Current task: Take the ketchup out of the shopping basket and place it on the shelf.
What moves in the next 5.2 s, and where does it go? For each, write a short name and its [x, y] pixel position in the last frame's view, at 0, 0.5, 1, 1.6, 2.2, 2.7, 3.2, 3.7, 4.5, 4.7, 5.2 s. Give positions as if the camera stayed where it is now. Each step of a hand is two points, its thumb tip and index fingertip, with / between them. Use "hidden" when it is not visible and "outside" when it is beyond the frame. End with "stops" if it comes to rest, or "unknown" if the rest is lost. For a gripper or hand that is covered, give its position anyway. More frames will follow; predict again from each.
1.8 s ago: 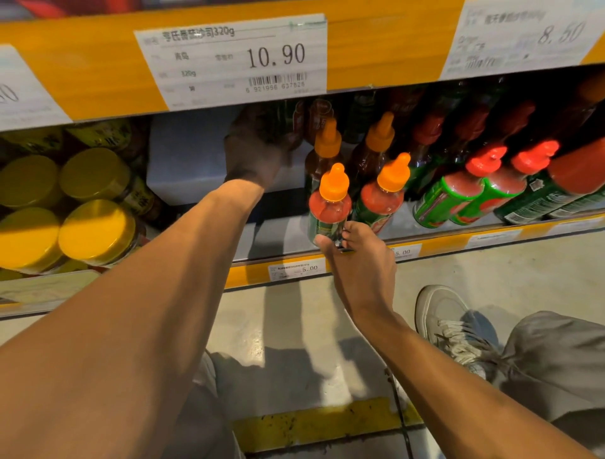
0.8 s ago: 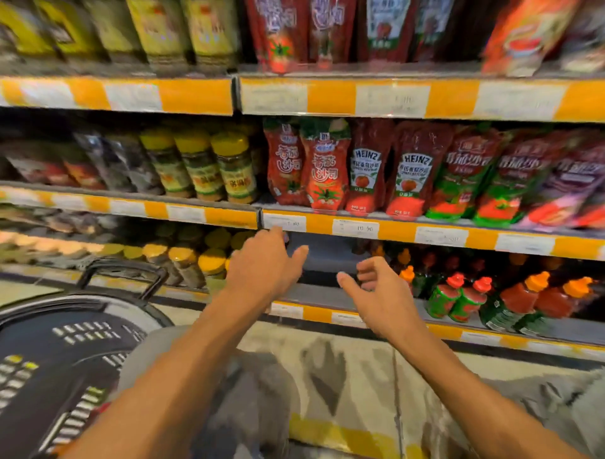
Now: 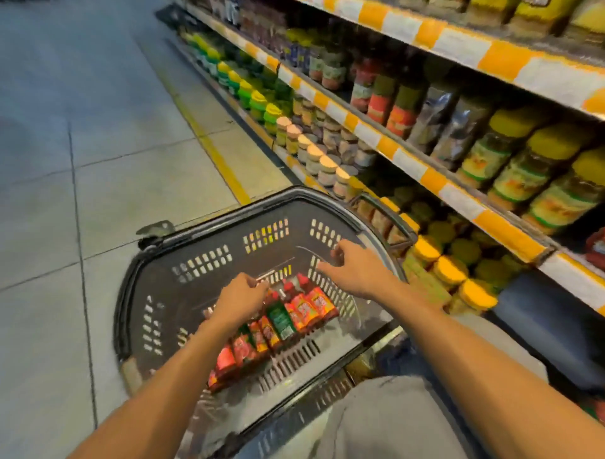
orange-capped ketchup bottle with green label: [242, 344] [242, 344] [243, 330] [254, 306] [411, 211] outside [570, 377] [590, 367] outside stops
orange-capped ketchup bottle with green label: [279, 317] [279, 317] [275, 313] [289, 278] [523, 217] outside outside outside outside outside outside
left hand: [267, 281]/[259, 296] [249, 327]/[231, 331] [262, 331]/[239, 340] [270, 302]/[252, 292] [445, 226]/[416, 185] outside [577, 399]/[558, 362] [586, 384]/[573, 359] [558, 372]/[565, 361] [553, 427]/[596, 426] [565, 427]/[566, 396]
right hand: [315, 263]/[333, 262] [273, 308]/[291, 287] [270, 324]/[285, 316] [282, 288]/[290, 288] [489, 235]/[506, 221] outside [587, 443]/outside [564, 423]/outside [578, 441]/outside [588, 446]/outside outside

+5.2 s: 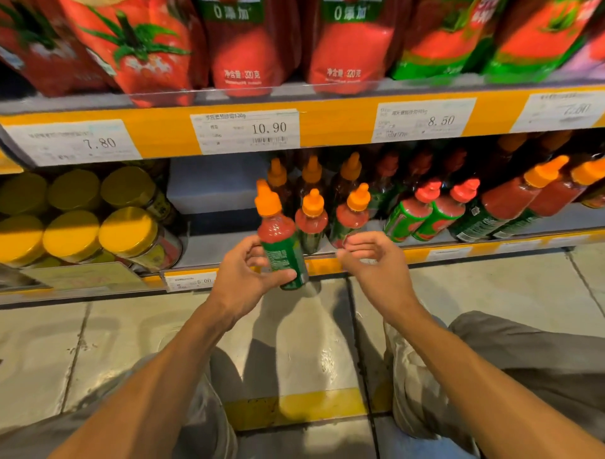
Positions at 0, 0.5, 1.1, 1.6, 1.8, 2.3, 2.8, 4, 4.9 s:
orange-capped ketchup bottle with green label: [280, 240] [271, 220] [287, 219] stops
left hand: [293, 275]/[277, 243] [290, 244]/[262, 224] [307, 238]/[278, 219] [305, 242]/[276, 225] [289, 244]/[260, 233] unknown
right hand: [337, 251]/[348, 243] [338, 234]/[354, 213] [342, 237]/[360, 214] [339, 247]/[364, 237] [329, 249]/[350, 241] unknown

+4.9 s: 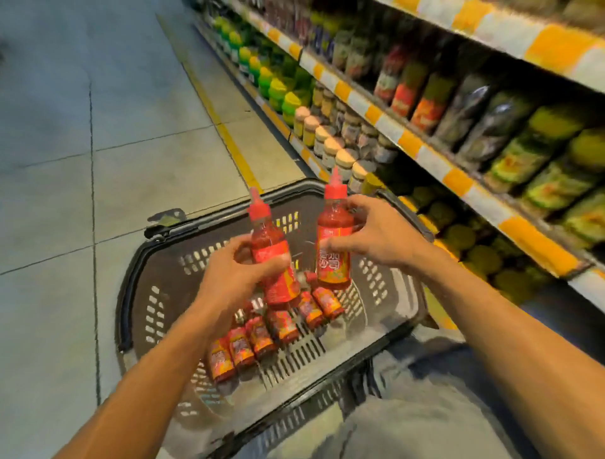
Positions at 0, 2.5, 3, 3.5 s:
red-capped ketchup bottle with red-yellow label: [273, 257] hidden hidden outside
red-capped ketchup bottle with red-yellow label: [334, 237] outside outside outside
right hand: [321, 249]/[327, 212] [579, 421]/outside [589, 435]/outside outside

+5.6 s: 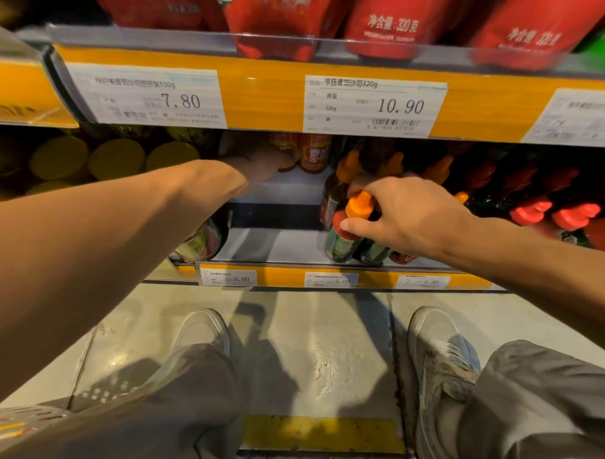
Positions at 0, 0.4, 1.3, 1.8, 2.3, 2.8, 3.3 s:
right hand: [335, 221]/[358, 208] [347, 223]/[366, 185] unknown

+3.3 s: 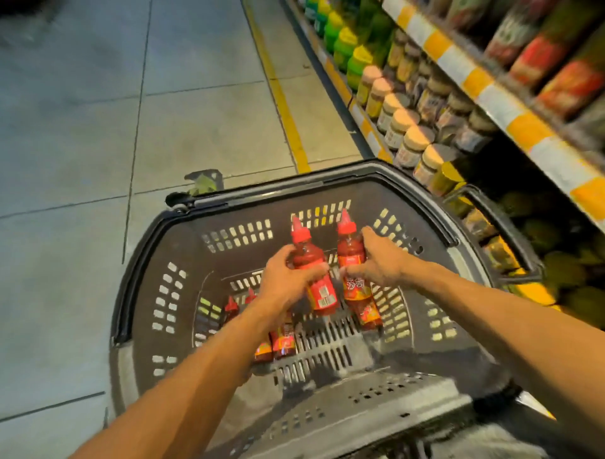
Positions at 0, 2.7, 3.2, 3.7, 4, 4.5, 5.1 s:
red-capped ketchup bottle with red-yellow label: [313, 270] hidden outside stops
red-capped ketchup bottle with red-yellow label: [353, 262] outside outside outside outside outside outside
right hand: [338, 272]/[356, 247] outside outside outside outside outside outside

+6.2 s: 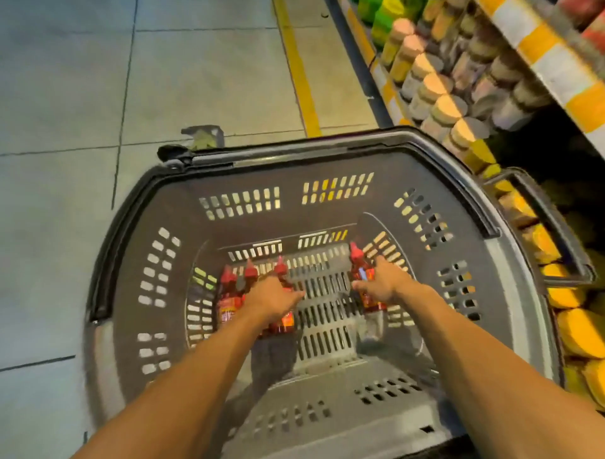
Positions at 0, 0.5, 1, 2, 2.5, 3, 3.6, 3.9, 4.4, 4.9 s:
red-capped ketchup bottle with red-yellow label: [283, 298] [292, 296] [304, 275] hidden outside outside outside outside outside outside
red-capped ketchup bottle with red-yellow label: [365, 279] [353, 284] [372, 262] outside outside outside outside outside outside hidden
left hand: [302, 291]/[287, 306] [295, 298]/[286, 306] [317, 277]/[306, 263] outside outside outside outside unknown
right hand: [353, 284]/[368, 275] [354, 283]/[357, 280] [357, 260]/[378, 263] unknown

